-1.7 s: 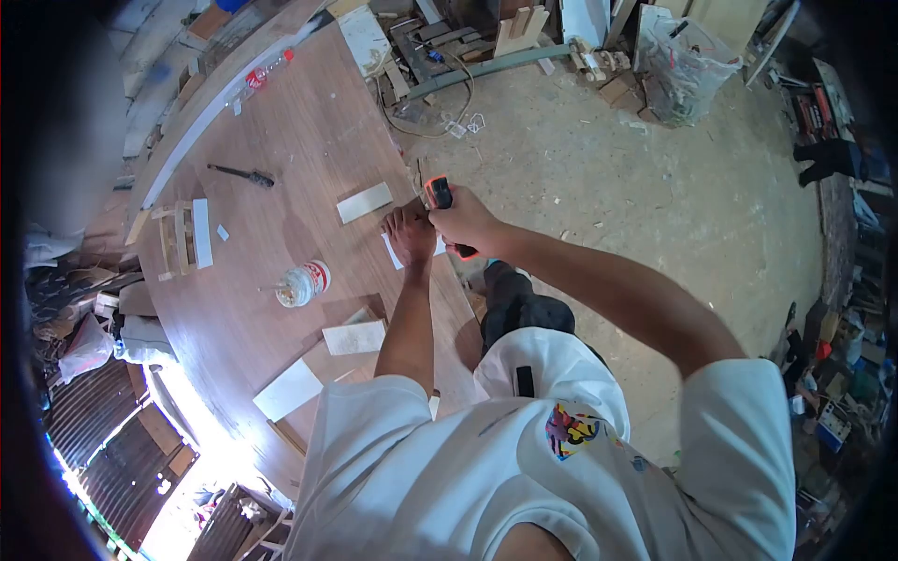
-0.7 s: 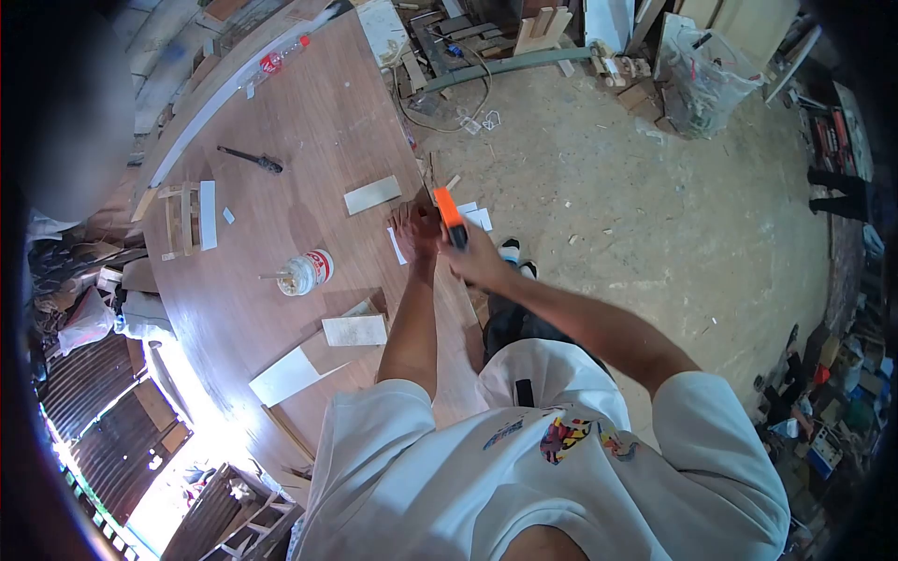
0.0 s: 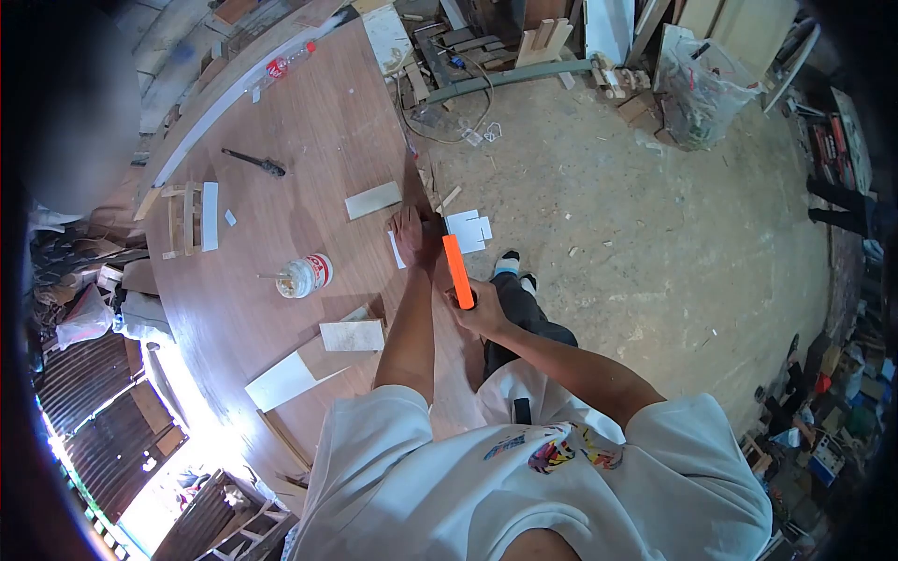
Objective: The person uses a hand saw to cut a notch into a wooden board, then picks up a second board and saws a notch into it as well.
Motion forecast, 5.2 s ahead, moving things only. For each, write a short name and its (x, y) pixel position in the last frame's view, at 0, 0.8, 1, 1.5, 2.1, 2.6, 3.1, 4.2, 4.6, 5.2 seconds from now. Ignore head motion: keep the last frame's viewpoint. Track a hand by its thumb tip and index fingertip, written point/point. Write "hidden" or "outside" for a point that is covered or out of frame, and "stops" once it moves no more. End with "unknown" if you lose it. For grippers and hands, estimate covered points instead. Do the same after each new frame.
hand saw with orange and black handle: (453, 252) (550, 276) (584, 272) (592, 298) (588, 301) (586, 295) (588, 297) (587, 303) stops
white notched wooden board: (459, 229) (449, 236) (446, 236) (445, 227) (467, 199) (535, 299) (561, 334) (551, 347) stops
left hand: (430, 214)/(421, 214) (430, 217)/(424, 216) (435, 233)/(421, 216) (437, 257)/(424, 217) (468, 237)/(440, 213) (563, 369)/(570, 249) (530, 322)/(594, 271) (567, 405)/(581, 292) (561, 409)/(574, 289) (569, 408)/(583, 312)
right hand: (454, 301)/(455, 295) (543, 317)/(543, 316) (575, 315)/(576, 313) (583, 326)/(583, 328) (581, 328)/(581, 330) stops

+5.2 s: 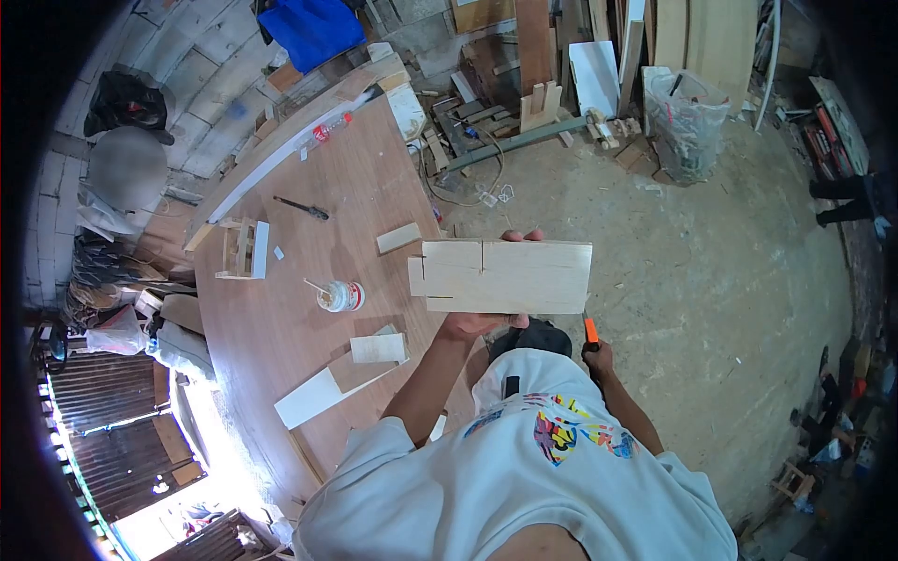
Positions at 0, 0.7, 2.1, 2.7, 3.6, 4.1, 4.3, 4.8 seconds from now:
hand saw with orange and black handle: (589, 327) (589, 326) (587, 326) (581, 313) (489, 300) (477, 313) (475, 311) (471, 280)
white notched wooden board: (501, 276) (501, 277) (491, 278) (462, 289) (466, 287) stops
left hand: (531, 334)/(517, 242) (522, 331)/(511, 240) (482, 308)/(480, 263) (452, 314)/(449, 274) (451, 266)/(447, 266) stops
right hand: (583, 349)/(583, 348) (584, 347)/(585, 350) (582, 350)/(582, 350) (579, 339)/(581, 339) (498, 352)/(502, 335) (480, 370)/(488, 343) (478, 373)/(487, 343) (477, 327)/(482, 304)

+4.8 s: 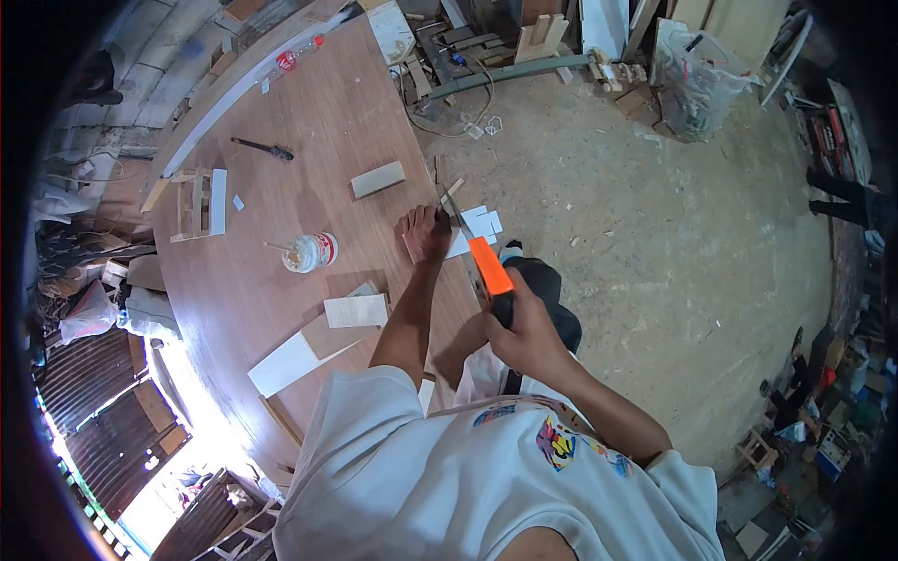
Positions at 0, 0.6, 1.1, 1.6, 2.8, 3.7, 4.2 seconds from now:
hand saw with orange and black handle: (481, 251) (470, 266) (485, 297) (475, 263) (483, 254) (464, 200) (447, 222)
white notched wooden board: (459, 234) (459, 230) (459, 232) (457, 232) (461, 241) (458, 233) (460, 213)
right hand: (488, 312)/(494, 282) (474, 345)/(472, 318) (482, 375)/(484, 325) (479, 328)/(480, 308) (484, 310)/(484, 297) (425, 156)/(437, 164) (453, 281)/(454, 263)

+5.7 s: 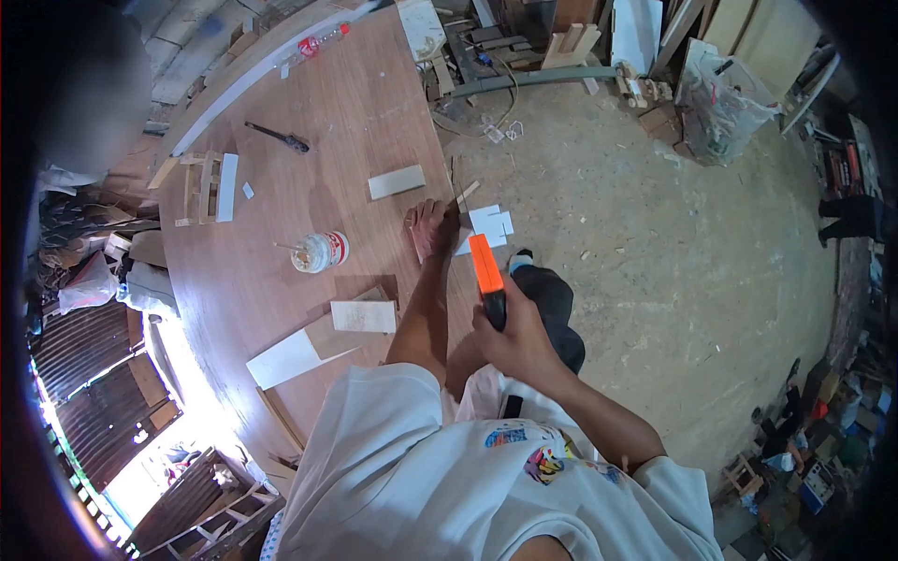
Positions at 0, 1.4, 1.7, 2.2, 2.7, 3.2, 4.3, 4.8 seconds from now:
hand saw with orange and black handle: (481, 251) (488, 235) (481, 222) (480, 229) (490, 251) (486, 240) (486, 244) (479, 224)
right hand: (479, 312)/(482, 279) (488, 291)/(492, 279) (483, 271)/(485, 261) (482, 279)/(483, 266) (491, 314)/(493, 284) (491, 292)/(493, 280) (488, 297)/(492, 283) (478, 275)/(483, 267)

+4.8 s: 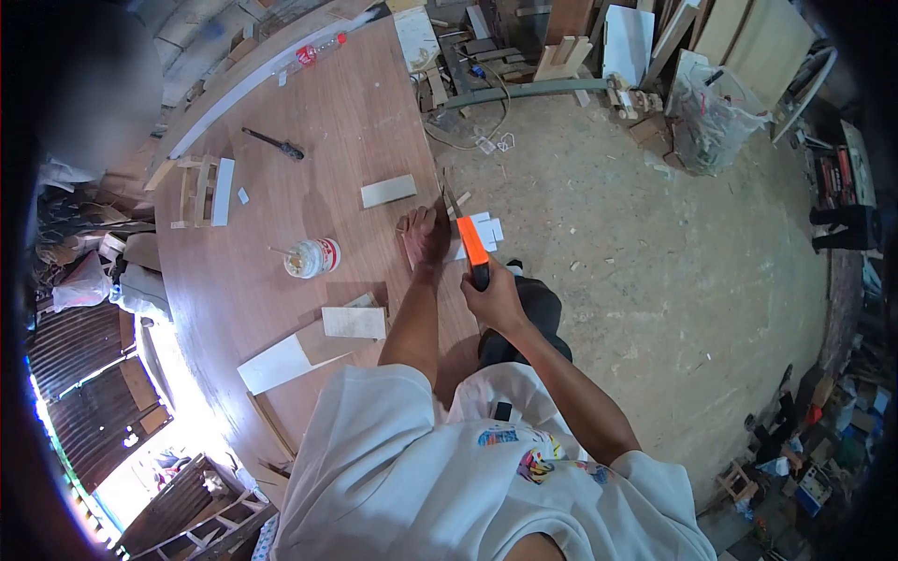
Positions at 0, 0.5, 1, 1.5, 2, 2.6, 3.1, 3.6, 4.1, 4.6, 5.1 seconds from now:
hand saw with orange and black handle: (467, 231) (479, 227) (473, 212) (469, 239) (470, 251) (474, 237) (474, 241) (483, 272) (478, 259) (470, 263) (482, 209)
white notched wooden board: (459, 243) (461, 252) (465, 246) (457, 245) (461, 238) (460, 242) (460, 238) (464, 237) (464, 236) (465, 225) (460, 247)
right hand: (466, 281)/(471, 274) (472, 268)/(483, 260) (443, 178)/(449, 177) (466, 287)/(472, 278) (472, 307)/(472, 288) (471, 284)/(475, 274) (474, 294)/(477, 282) (480, 332)/(483, 315) (480, 316)/(482, 305) (475, 313)/(476, 300) (469, 233)/(479, 227)

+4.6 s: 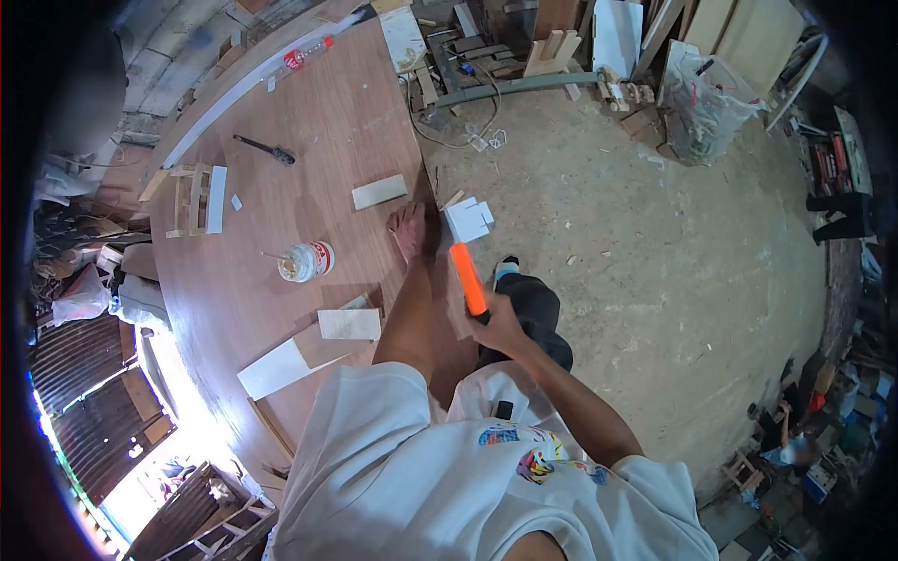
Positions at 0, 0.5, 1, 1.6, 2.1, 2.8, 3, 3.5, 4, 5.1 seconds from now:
hand saw with orange and black handle: (462, 261) (471, 206) (466, 225) (462, 241) (461, 237) (477, 270) (452, 214) (457, 230) (469, 216) (469, 232)
white notched wooden board: (457, 223) (453, 245) (454, 242) (451, 237) (452, 235) (457, 232) (472, 225) (468, 227) (458, 247) (455, 232)
left hand: (425, 210)/(423, 209) (439, 214)/(436, 214) (434, 213)/(432, 215) (435, 211)/(432, 211) (434, 214)/(432, 215) (436, 211)/(433, 211) (434, 208)/(432, 206) (435, 209)/(433, 207) (444, 215)/(440, 217) (441, 209)/(435, 210)
right hand: (468, 311)/(470, 297) (458, 230)/(468, 224) (464, 269)/(472, 251) (463, 296)/(467, 280) (463, 293)/(465, 276) (479, 335)/(478, 307) (455, 255)/(458, 244) (461, 279)/(460, 263) (464, 254)/(469, 247) (471, 286)/(472, 263)

